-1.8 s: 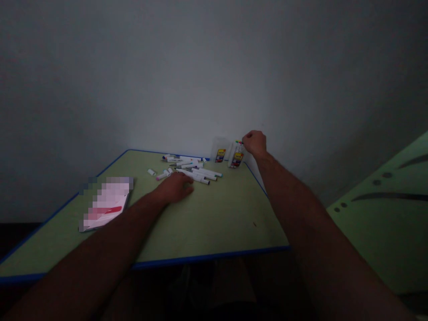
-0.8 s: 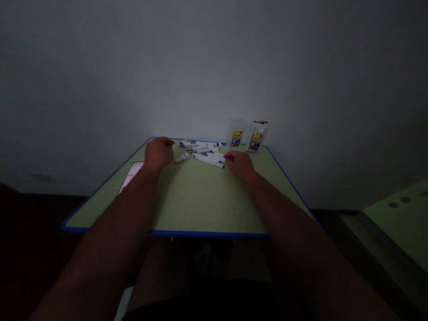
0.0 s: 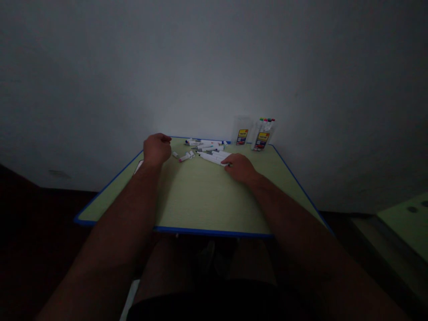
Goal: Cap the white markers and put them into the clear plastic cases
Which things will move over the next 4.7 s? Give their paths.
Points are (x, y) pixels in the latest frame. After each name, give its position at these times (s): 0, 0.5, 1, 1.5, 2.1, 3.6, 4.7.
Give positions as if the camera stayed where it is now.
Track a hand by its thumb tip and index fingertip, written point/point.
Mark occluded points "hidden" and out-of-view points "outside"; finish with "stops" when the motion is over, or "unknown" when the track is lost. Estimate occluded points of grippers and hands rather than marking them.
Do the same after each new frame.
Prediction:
white marker with purple end: (214, 160) (214, 160) (215, 162) (214, 165) (234, 147) (245, 140) (244, 140)
left hand: (167, 144)/(171, 141) (170, 146)/(174, 143) (173, 148)/(178, 146) (175, 149)/(178, 146) (194, 151)/(196, 150) unknown
right hand: (227, 167)/(221, 163) (229, 160)/(225, 160) (225, 165)/(223, 162) (223, 169)/(221, 163) (239, 158)/(236, 155) (246, 152)/(242, 150) (246, 152)/(243, 150)

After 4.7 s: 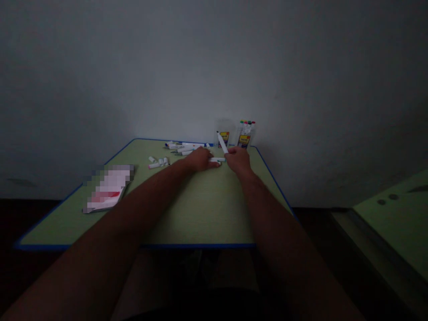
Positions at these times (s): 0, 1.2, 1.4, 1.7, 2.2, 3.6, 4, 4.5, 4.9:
white marker with purple end: (223, 144) (209, 159) (207, 160) (207, 162) stops
white marker cap with purple end: hidden (185, 165) (180, 163) (182, 163) (181, 162) (177, 161) stops
left hand: (219, 166)/(212, 163) (185, 168)/(185, 164) (183, 167)/(182, 163) (184, 167)/(184, 162) (182, 165)/(185, 162) (184, 163)/(181, 161) stops
right hand: (227, 155)/(225, 153) (210, 166)/(212, 159) (208, 166)/(207, 155) (208, 165)/(205, 159) (207, 165)/(205, 159) (205, 167)/(203, 160) stops

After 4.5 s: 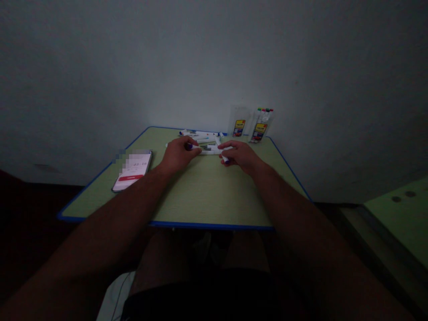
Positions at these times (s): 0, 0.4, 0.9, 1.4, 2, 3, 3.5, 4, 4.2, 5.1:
white marker with purple end: (221, 150) (222, 151) (221, 151) (222, 148) (219, 147) (215, 151) (214, 152) (214, 152) (215, 154) (211, 151)

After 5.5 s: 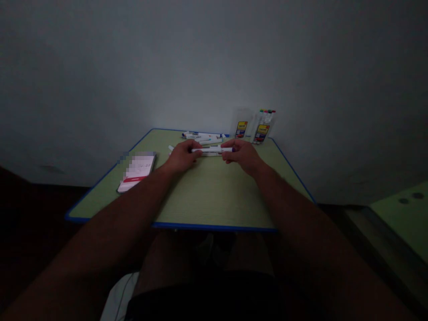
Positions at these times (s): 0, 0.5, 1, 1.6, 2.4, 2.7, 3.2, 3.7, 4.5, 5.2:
white marker with purple end: (214, 150) (214, 150) (214, 149) (215, 150) (216, 150) (216, 150) (216, 151) (218, 149) (204, 148) (203, 148)
white marker cap with purple end: (196, 150) (196, 151) (194, 149) (195, 149) (196, 150) (197, 151) (197, 151) (199, 149) (196, 137) hidden
left hand: (201, 153)/(201, 151) (201, 153)/(201, 151) (200, 153)/(199, 150) (198, 153)/(200, 148) (202, 154)/(201, 151) (203, 154)/(200, 153) (203, 153)/(201, 153) (206, 153)/(204, 148) (205, 146)/(198, 142) (209, 152)/(204, 146)
right hand: (219, 156)/(221, 148) (219, 157)/(220, 148) (222, 152)/(225, 149) (225, 152)/(228, 149) (226, 152)/(229, 149) (226, 151)/(229, 149) (224, 151)/(229, 149) (226, 149)/(229, 147) (225, 152)/(225, 153) (219, 152)/(220, 151)

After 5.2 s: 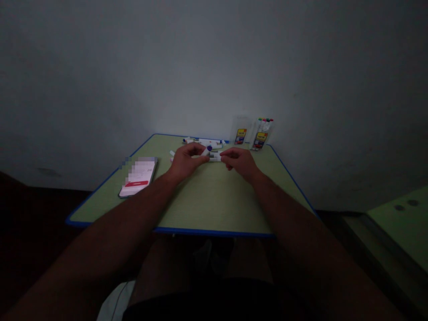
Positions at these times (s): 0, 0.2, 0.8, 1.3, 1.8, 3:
white marker with purple end: (204, 154) (208, 157) (212, 159) (220, 154) (221, 155) (234, 143)
left hand: (210, 158)/(205, 153) (212, 161)/(208, 155) (212, 164)/(211, 160) (208, 159)/(207, 154) (210, 160)/(210, 153) (208, 164)/(211, 155)
right hand: (219, 158)/(220, 157) (217, 160)/(219, 155) (218, 157)/(222, 155) (234, 153)/(237, 150) (232, 159)/(232, 156) (252, 133)/(253, 132)

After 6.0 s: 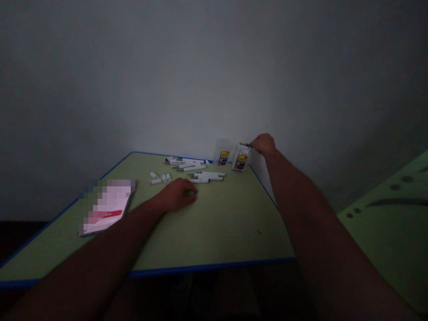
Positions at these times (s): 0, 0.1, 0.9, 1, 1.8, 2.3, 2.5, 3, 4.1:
left hand: (195, 196)/(197, 194) (196, 196)/(197, 194) (176, 179)/(179, 173) (168, 173)/(171, 167) (152, 168)/(155, 163) (155, 170)/(159, 166) (156, 170)/(160, 167) (157, 171)/(161, 168) (161, 172)/(162, 169)

